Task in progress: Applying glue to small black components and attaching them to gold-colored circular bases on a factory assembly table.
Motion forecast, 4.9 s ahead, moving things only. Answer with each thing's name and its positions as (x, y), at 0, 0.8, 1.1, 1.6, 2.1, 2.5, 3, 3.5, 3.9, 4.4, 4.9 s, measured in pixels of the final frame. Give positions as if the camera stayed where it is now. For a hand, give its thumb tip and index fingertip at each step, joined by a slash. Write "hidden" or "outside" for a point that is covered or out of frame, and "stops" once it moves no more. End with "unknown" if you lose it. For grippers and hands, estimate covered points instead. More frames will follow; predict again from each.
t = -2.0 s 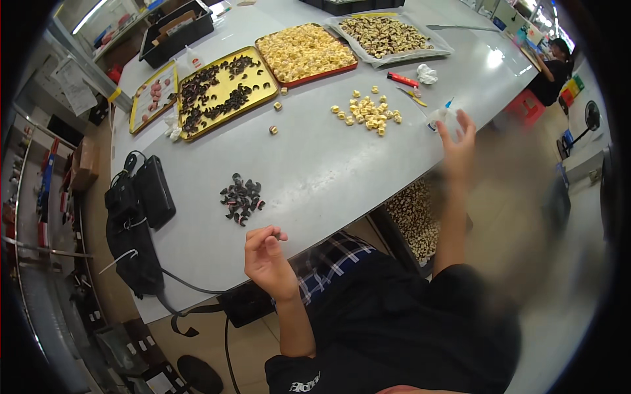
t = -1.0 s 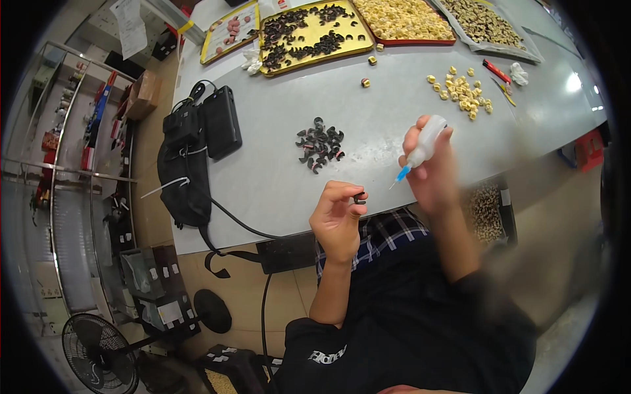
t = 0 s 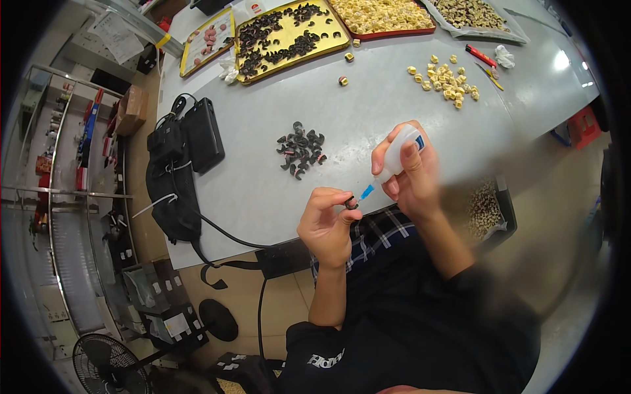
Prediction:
white glue bottle with blue nozzle: (399, 153) (403, 150) (403, 150) (438, 145) (409, 159) (482, 122) (515, 95) stops
small black curved component: (350, 204) (352, 204) (351, 203) (350, 202) (350, 203) (346, 202) (343, 200) (341, 199) (345, 200) (355, 200) (366, 199)
gold circular base: (475, 96) (475, 96) (475, 96) (475, 96) (475, 96) (475, 96) (475, 96) (473, 94) (439, 130) (364, 199) (372, 200)
right hand: (416, 138)/(391, 138) (420, 137)/(395, 136) (417, 138)/(395, 136) (452, 131)/(428, 127) (420, 144)/(401, 139) (483, 119)/(472, 107) (499, 98)/(508, 89) (471, 99)/(479, 93) (460, 124)/(461, 118) (371, 197)/(365, 189) (378, 200)/(368, 191)

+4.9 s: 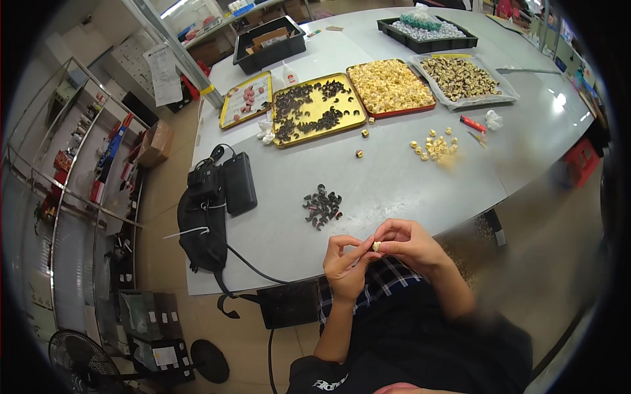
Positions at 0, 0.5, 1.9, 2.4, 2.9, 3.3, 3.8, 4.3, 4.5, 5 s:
small black curved component: (372, 247) (383, 229) (373, 169) hidden hidden hidden (366, 150) stops
gold circular base: (377, 246) (389, 228) (375, 167) hidden hidden hidden (367, 148) stops
crumpled white tissue: (493, 120) (493, 120) (493, 120) (493, 120) (493, 120) (493, 120) (493, 120) (492, 120) (526, 133) (465, 325)
left hand: (378, 253)/(369, 238) (368, 248)/(359, 233) (427, 273)/(431, 261) (425, 297)/(418, 280) (446, 301)/(441, 277) (445, 269)/(449, 261) (426, 266)/(432, 265) (437, 274)/(444, 273) (434, 283)/(440, 274) (383, 312)/(384, 312)
right hand: (382, 246)/(374, 239) (391, 231)/(379, 225) (385, 164)/(372, 159) unknown

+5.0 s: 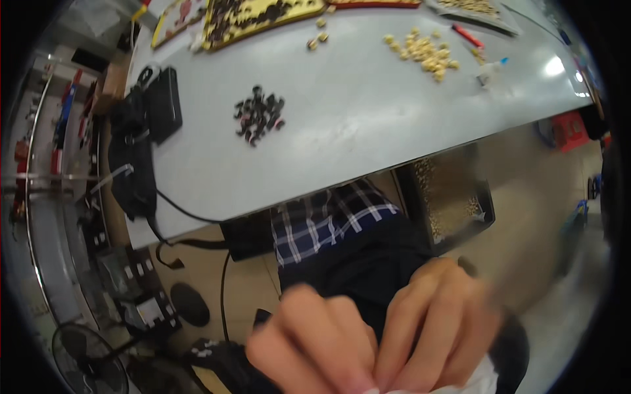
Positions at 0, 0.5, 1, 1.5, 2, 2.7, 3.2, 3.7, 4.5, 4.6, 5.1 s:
crumpled white tissue: (473, 382) outside outside outside outside outside (370, 382) (378, 382) (302, 288) (301, 290) (383, 379)
left hand: (324, 346)/(333, 327) (277, 389)/(302, 387) outside outside outside outside/(372, 393) (278, 393)/outside outside/(347, 383) (289, 314)/(325, 307) (286, 320)/(323, 312) outside
right hand: outside/(442, 390) outside outside (436, 387)/outside (385, 96)/(368, 90) (373, 99)/(360, 93) (373, 104)/(356, 97) (371, 104)/(356, 98) (374, 106)/(359, 102) unknown

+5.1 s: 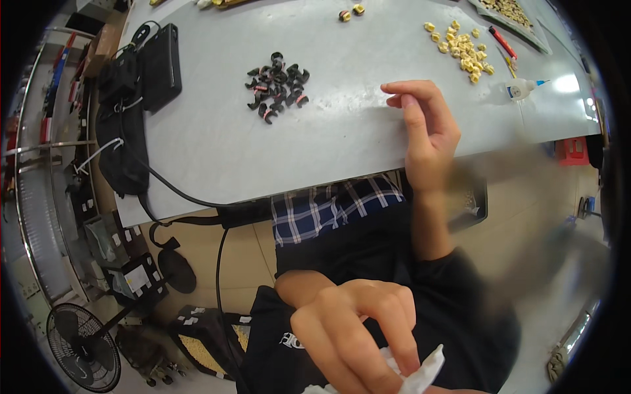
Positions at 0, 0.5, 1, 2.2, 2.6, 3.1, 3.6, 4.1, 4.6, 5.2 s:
crumpled white tissue: (409, 376) (381, 369) (356, 353) (325, 298) (344, 210) (375, 213) outside outside outside outside
left hand: outside outside/(392, 383) (310, 383)/(327, 369) (300, 323)/(321, 304) (342, 233)/(329, 189) (372, 212)/(357, 185) (219, 309)/(262, 270) (225, 254)/(272, 219) (240, 180)/(277, 149) (251, 116)/(248, 104)
right hand: (411, 95)/(395, 87) (410, 99)/(396, 90) (468, 174)/(458, 171) (498, 362)/(491, 349) (495, 271)/(508, 201) (388, 241)/(395, 197) (493, 377)/outside outside outside outside

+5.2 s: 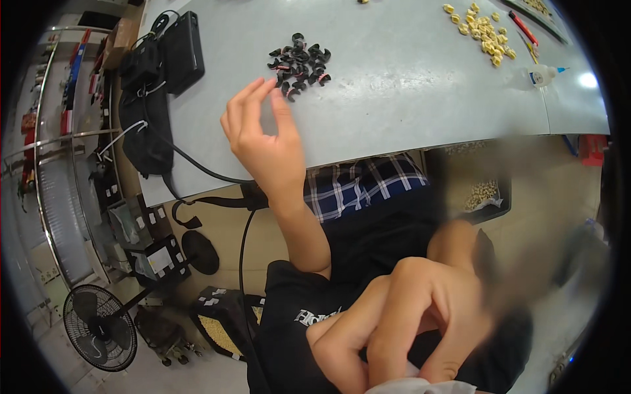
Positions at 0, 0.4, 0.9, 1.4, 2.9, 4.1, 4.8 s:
crumpled white tissue: (422, 388) (419, 390) (421, 387) outside (437, 382) (423, 369) (554, 146)
small black curved component: (293, 95) (298, 95) (304, 91) (296, 95) (289, 92) (285, 96) (279, 94)
left hand: (273, 98)/(269, 86) (303, 102)/(291, 88) (302, 102)/(296, 91) (299, 106)/(296, 100) (290, 101)/(284, 98) (287, 101)/(275, 82) (275, 104)/(274, 91)
right hand: (460, 393)/outside (442, 391)/outside outside outside outside/(420, 389) outside (549, 143)/(556, 136)

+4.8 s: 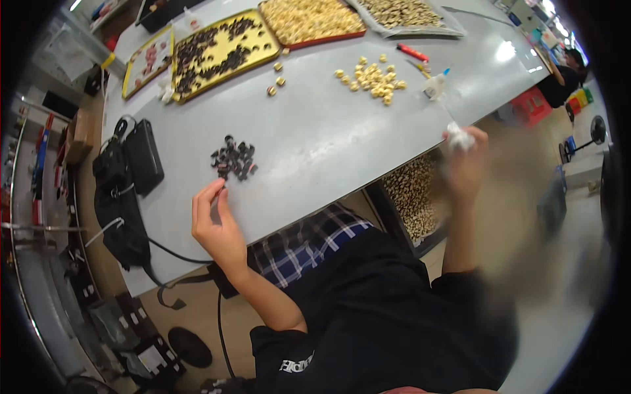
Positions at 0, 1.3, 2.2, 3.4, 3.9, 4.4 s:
white glue bottle with blue nozzle: (435, 87) (378, 113) (339, 142) (340, 142) (342, 140) (373, 106)
crumpled white tissue: (458, 138) (449, 80) stops
small black curved component: (223, 184) (282, 189) (296, 195) (298, 196) (296, 195) (291, 190)
left hand: (222, 193)/(219, 182) (287, 194)/(275, 181) (295, 197)/(274, 183) (302, 202)/(272, 182) (298, 200)/(271, 183) (293, 195)/(265, 174)
right hand: (455, 138)/(459, 128) (387, 114)/(376, 94) (349, 128)/(333, 130) (347, 131)/(336, 130) (351, 127)/(338, 128) (369, 113)/(374, 95)

